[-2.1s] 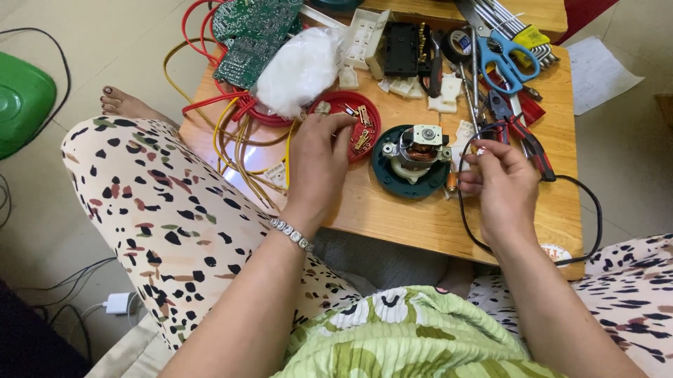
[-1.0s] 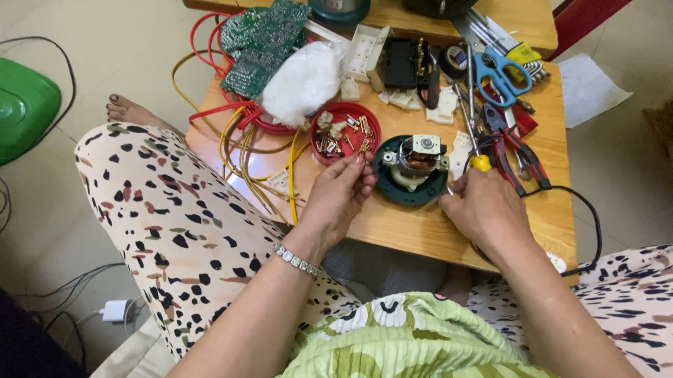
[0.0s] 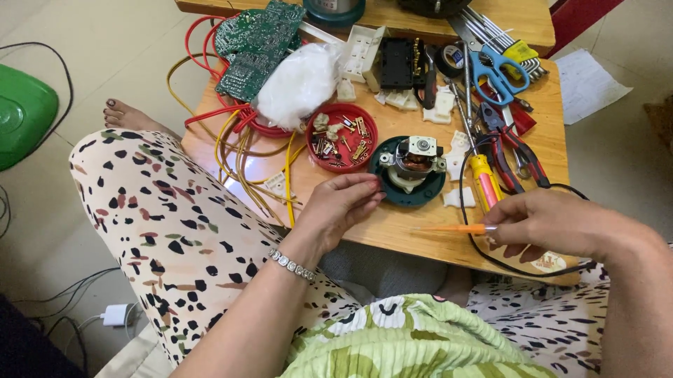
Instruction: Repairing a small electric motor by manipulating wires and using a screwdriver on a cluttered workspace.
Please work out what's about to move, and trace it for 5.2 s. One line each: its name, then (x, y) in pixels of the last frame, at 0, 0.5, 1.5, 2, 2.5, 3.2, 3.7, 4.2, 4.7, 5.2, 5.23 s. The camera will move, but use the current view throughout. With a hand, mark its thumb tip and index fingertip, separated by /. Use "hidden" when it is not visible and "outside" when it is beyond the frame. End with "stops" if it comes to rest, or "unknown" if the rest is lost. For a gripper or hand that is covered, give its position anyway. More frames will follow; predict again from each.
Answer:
small orange screwdriver: (461, 228) (414, 193) (420, 185) (415, 184) (413, 181) (408, 173) (408, 175) (417, 164) (462, 160) (448, 182) (448, 182)
tiny metal screw: hidden (367, 195) (374, 181) (365, 177) (367, 179) (362, 169) (362, 171) (380, 184) (399, 197) (417, 210) (417, 210)
left hand: (371, 183)/(376, 178) (364, 179)/(372, 178) (363, 177)/(370, 178) (355, 175)/(362, 176) (356, 172)/(363, 178) (354, 167)/(363, 175) (354, 167)/(364, 177) (353, 169)/(360, 171) (376, 186)/(381, 188) (410, 206)/(412, 208) (409, 205)/(412, 207)
right hand: (497, 236)/(492, 237) (457, 194)/(440, 188) (458, 188)/(443, 179) (443, 196)/(434, 178) (442, 195)/(432, 178) (442, 191)/(430, 173) (442, 193)/(429, 174) (457, 182)/(446, 163) (467, 174)/(473, 159) (459, 181)/(454, 173) (456, 184)/(451, 175)

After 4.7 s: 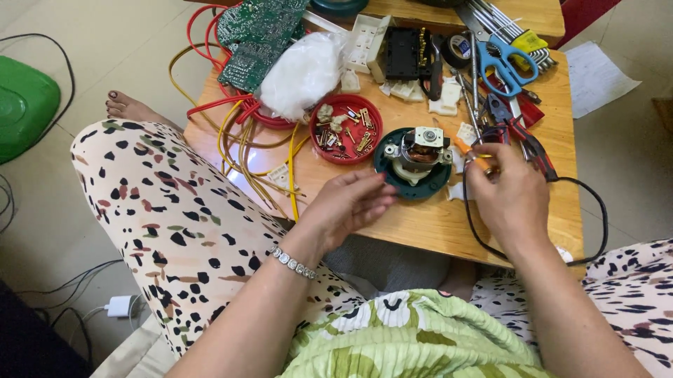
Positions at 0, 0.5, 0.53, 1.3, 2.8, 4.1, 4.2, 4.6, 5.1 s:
small orange screwdriver: (469, 152) (454, 175) stops
tiny metal screw: (403, 190) (422, 203) (422, 203) (413, 181) (405, 181) (466, 147) (465, 149) (457, 157) (455, 158)
left hand: (380, 178)/(385, 180) (414, 200)/(416, 201) (414, 199)/(416, 201) (405, 184)/(407, 193) (399, 178)/(403, 189) (383, 165)/(379, 192) (365, 161)/(368, 186) (371, 163)/(367, 165) (377, 163)/(376, 140)
right hand: (474, 167)/(480, 152) (465, 175)/(461, 166) (462, 178)/(457, 168) (415, 193)/(417, 179) (414, 190)/(410, 178) (482, 152)/(482, 149) (478, 152)/(478, 150) (467, 160)/(467, 157) (465, 164)/(465, 158)

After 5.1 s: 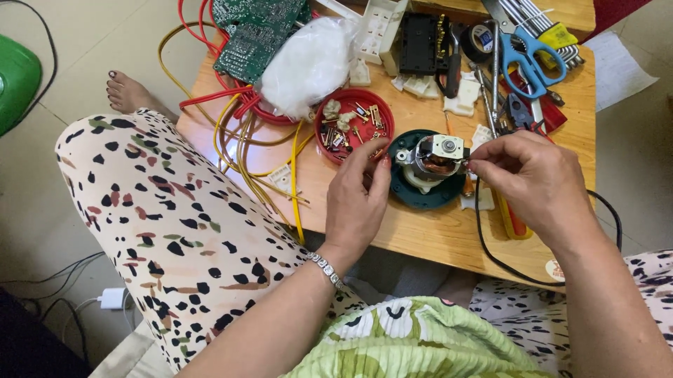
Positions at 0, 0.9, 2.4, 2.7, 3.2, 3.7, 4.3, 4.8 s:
left hand: (386, 166)/(386, 141) (395, 177)/(398, 145) stops

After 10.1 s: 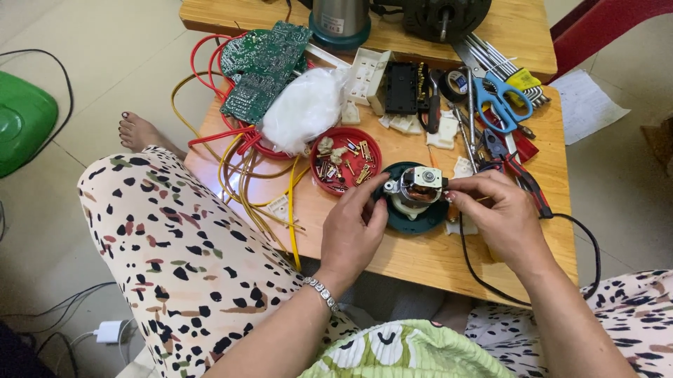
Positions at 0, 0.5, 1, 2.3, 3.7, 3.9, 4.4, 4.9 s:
right hand: (453, 198)/(451, 186) (454, 196)/(452, 185) (453, 196)/(452, 185) (451, 198)/(452, 186) (451, 196)/(453, 186) (453, 193)/(453, 186) (469, 195)/(456, 180) (459, 196)/(453, 188)

